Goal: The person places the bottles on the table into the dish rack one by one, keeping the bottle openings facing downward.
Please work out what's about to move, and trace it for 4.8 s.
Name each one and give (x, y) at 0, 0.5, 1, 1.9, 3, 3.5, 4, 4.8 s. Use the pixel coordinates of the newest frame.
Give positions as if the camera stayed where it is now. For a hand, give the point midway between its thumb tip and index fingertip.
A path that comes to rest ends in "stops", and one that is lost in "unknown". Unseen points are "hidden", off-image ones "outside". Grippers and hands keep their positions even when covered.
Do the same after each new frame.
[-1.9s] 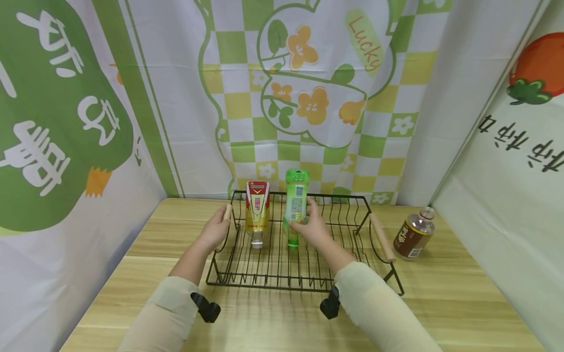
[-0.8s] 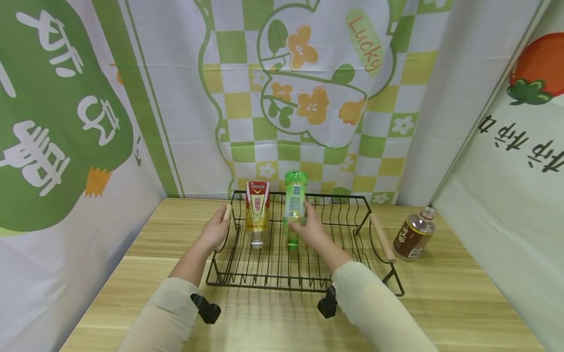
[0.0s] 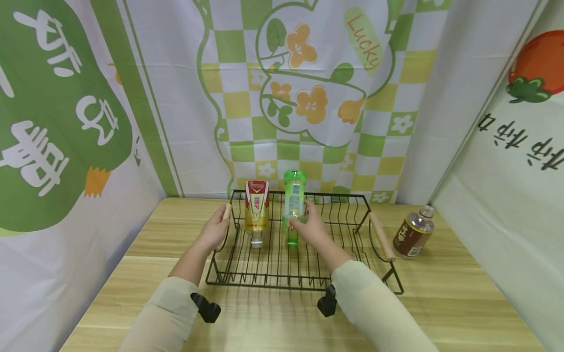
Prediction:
right hand: (302, 207) (308, 202) (331, 200) (392, 202) (428, 220) (424, 221) (423, 222) (423, 216)

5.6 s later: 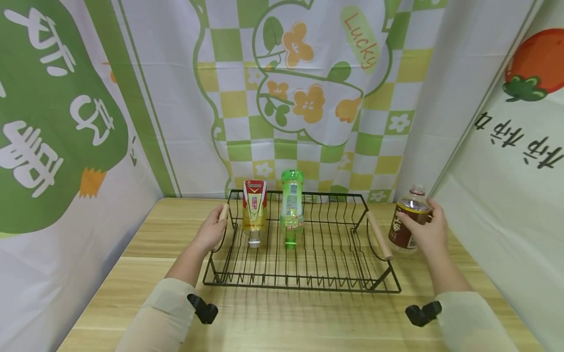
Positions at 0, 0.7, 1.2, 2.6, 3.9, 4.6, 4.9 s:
clear bottle with brown label: (409, 220) (400, 200) (384, 197) (343, 216) (318, 224) (309, 231) (309, 232)
right hand: (417, 203) (409, 185) (393, 181) (346, 201) (319, 222) (312, 229) (311, 231)

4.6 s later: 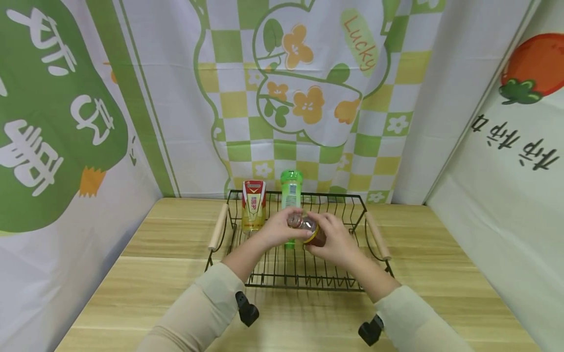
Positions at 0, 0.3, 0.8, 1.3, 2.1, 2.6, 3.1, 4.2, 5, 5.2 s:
clear bottle with brown label: (308, 231) (308, 231) (307, 227) (302, 214) (301, 201) (305, 202) (309, 202) (323, 199) (331, 205) (331, 209)
left hand: (311, 220) (313, 224) (308, 220) (294, 208) (289, 200) (295, 207) (302, 212) (290, 208) (233, 202) (231, 207)
right hand: (311, 229) (310, 231) (313, 224) (325, 215) (321, 217) (324, 210) (323, 205) (333, 200) (341, 203) (341, 206)

